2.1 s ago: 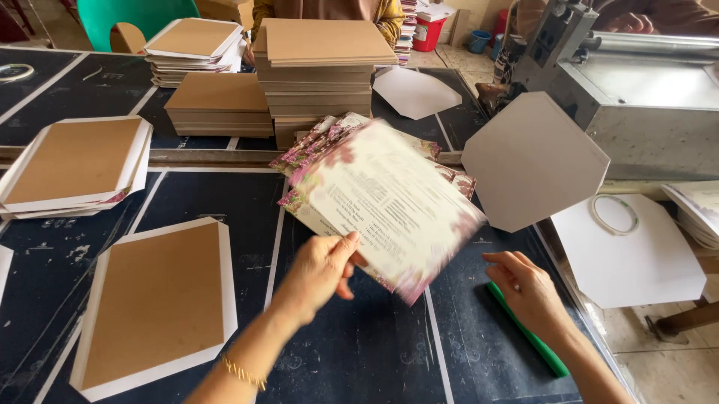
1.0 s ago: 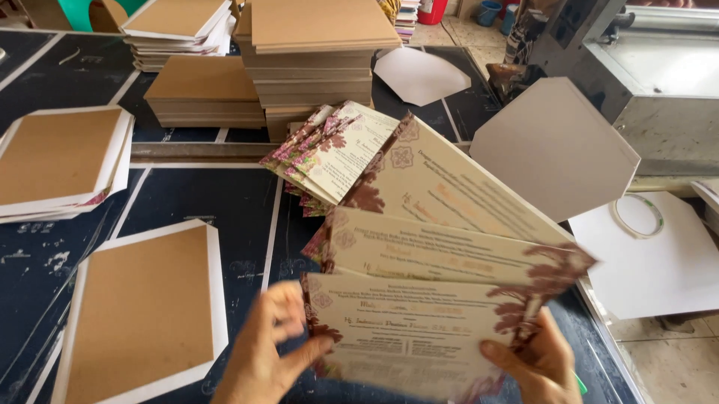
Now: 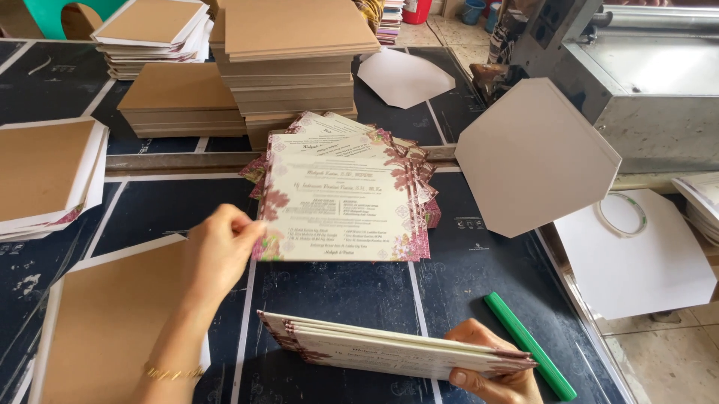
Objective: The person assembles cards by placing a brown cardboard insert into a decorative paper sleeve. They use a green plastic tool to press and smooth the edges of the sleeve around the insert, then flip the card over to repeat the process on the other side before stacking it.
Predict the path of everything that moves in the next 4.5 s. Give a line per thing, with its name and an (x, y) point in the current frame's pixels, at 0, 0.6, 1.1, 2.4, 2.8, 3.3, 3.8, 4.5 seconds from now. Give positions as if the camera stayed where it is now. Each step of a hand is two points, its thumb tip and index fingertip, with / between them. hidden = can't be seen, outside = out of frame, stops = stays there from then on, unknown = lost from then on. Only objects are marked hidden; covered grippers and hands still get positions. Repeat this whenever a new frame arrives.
bunch of finished floral invitation cards: (393, 348) (390, 344) (380, 370) (387, 388) (383, 349) (347, 194) (360, 201) (373, 296)
left hand: (263, 226)/(250, 234) (270, 327)/(279, 323) (337, 227)/(328, 148) (279, 200)/(280, 221) (251, 165)/(232, 150) (264, 121)/(262, 153) (296, 170)/(263, 173) (300, 312)/(301, 258)
right hand: (449, 372)/(446, 358) (452, 373)/(470, 294) outside/(447, 399) outside (480, 361)/(461, 334) (420, 188)/(467, 159) (397, 200)/(414, 201) (437, 320)/(426, 284)

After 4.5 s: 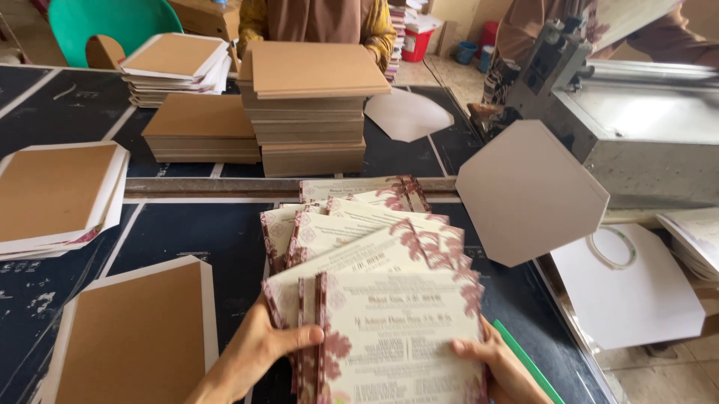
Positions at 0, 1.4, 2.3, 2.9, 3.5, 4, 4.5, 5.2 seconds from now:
green plastic smoothing tool: (528, 364) (528, 364) (528, 364) (528, 364) (514, 388) outside outside outside
bunch of finished floral invitation cards: (388, 320) (395, 348) (406, 378) (376, 199) stops
cardboard card with floral paper sleeve: (135, 337) (135, 337) (135, 337) (135, 337) outside outside outside outside
left hand: (327, 331)/(323, 280) outside/(274, 291) outside/(333, 356) (345, 217)/(322, 223) outside/(186, 371) outside outside outside
right hand: (451, 344)/(437, 309) (564, 385)/(492, 301) outside/(456, 377) (427, 207)/(439, 208) (520, 392)/(520, 370) outside outside outside

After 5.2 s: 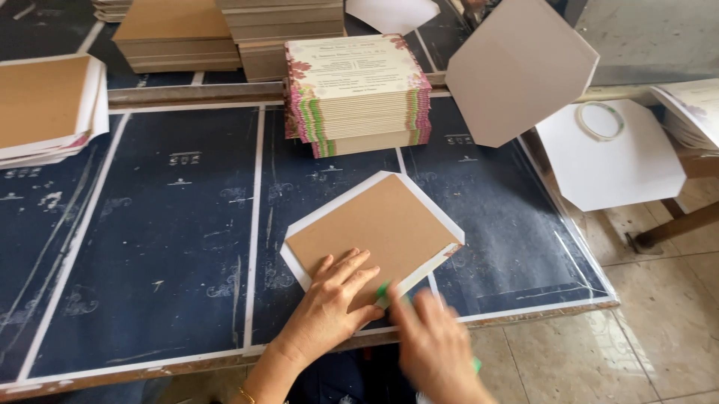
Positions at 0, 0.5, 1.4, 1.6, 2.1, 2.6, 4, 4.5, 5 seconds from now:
green plastic smoothing tool: (386, 295) (352, 335) (467, 279) (495, 244) (437, 290) (475, 251) (516, 244) (445, 273) (469, 247)
cardboard card with floral paper sleeve: (372, 241) (384, 250) (395, 261) (383, 242) (386, 240) (388, 240) (397, 254) (393, 247) (389, 254)
left hand: (381, 310)/(377, 269) (346, 247)/(351, 235) (431, 339)/(426, 272) (444, 287)/(418, 229) (422, 301)/(411, 257) (400, 301)/(404, 265) (437, 275)/(418, 228) (414, 297)/(412, 243) (371, 296)/(385, 270)
right hand: (428, 313)/(405, 271) (350, 334)/(347, 316) (456, 300)/(469, 279) (483, 263)/(479, 240) (444, 299)/(439, 270) (467, 280)/(460, 250) (501, 263)/(493, 238) (451, 285)/(445, 257) (468, 271)/(462, 243)

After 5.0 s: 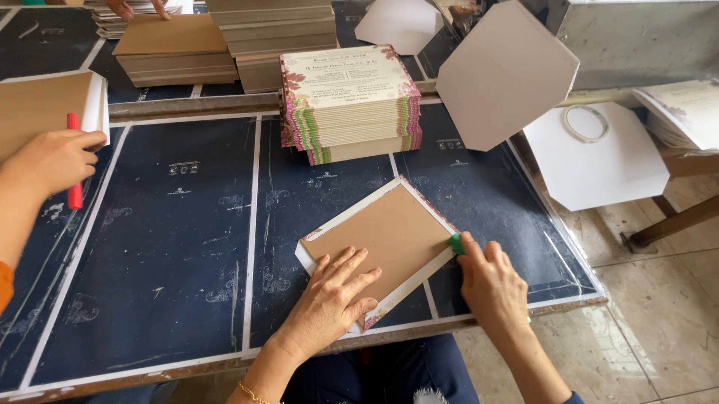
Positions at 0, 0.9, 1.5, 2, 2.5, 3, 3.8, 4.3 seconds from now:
green plastic smoothing tool: (458, 245) (473, 341) (499, 238) (406, 291) (365, 380) (339, 308) (303, 208) (463, 223)
cardboard card with floral paper sleeve: (382, 254) (401, 287) (383, 244) (384, 231) (386, 229) (310, 238) (328, 254) (346, 265)
left hand: (367, 297)/(380, 271) (414, 361)/(410, 325) (432, 295)/(419, 243) (404, 299)/(402, 256) (449, 281)/(426, 262) (307, 328)/(322, 334) (294, 295)/(255, 252) (321, 259)/(293, 240)
right hand: (461, 270)/(454, 243) (464, 352)/(466, 322) (484, 255)/(493, 241) (433, 302)/(415, 272) (381, 372)/(376, 362) (448, 391)/(421, 365) (326, 216)/(300, 198) (467, 240)/(464, 216)

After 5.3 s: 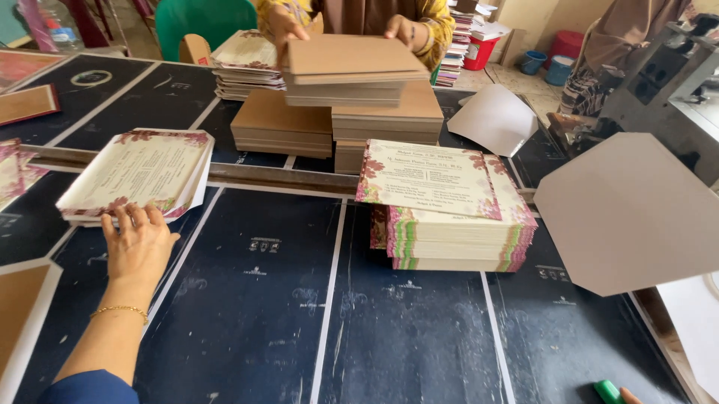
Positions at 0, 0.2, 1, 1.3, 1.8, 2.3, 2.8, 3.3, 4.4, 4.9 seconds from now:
green plastic smoothing tool: hidden hidden (598, 385) (599, 391) (610, 402) outside outside outside outside outside
cardboard card with floral paper sleeve: (139, 172) (122, 171) (159, 268) (166, 315) (244, 361) outside outside outside outside outside
stack of cardboard inserts on unfolded sleeves: (142, 180) (124, 177) (161, 277) (167, 336) outside outside outside outside hidden (287, 323)
left hand: (174, 235)/(147, 205) (143, 210)/(143, 195) (172, 336)/(177, 319) (217, 363)/(213, 348) (180, 352)/(176, 355) outside outside outside unknown

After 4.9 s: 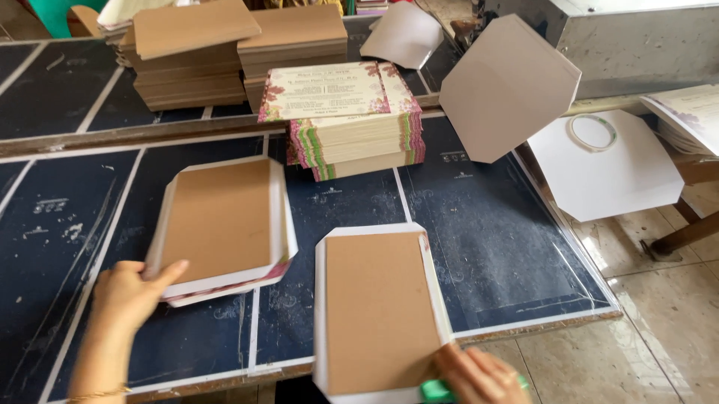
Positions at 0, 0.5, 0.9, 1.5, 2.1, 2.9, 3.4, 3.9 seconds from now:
green plastic smoothing tool: (439, 391) (483, 354) (501, 277) (441, 296) (423, 353) (541, 257) (450, 303) (442, 298)
cardboard card with floral paper sleeve: (380, 311) (394, 300) (398, 273) (400, 254) (410, 262) (410, 278) stops
left hand: (181, 264)/(146, 272) (430, 376)/(421, 359) (450, 339)/(442, 290) (425, 320)/(423, 277) (373, 248)/(368, 226) (455, 322)/(445, 261) (449, 312)/(440, 262) (393, 329)/(401, 291)
right hand: (443, 370)/(439, 355) (470, 367)/(468, 345) (492, 299)/(491, 278) (470, 305)/(452, 278) (436, 360)/(432, 331) (525, 275)/(527, 256) (467, 312)/(463, 284) (456, 314)/(454, 288)

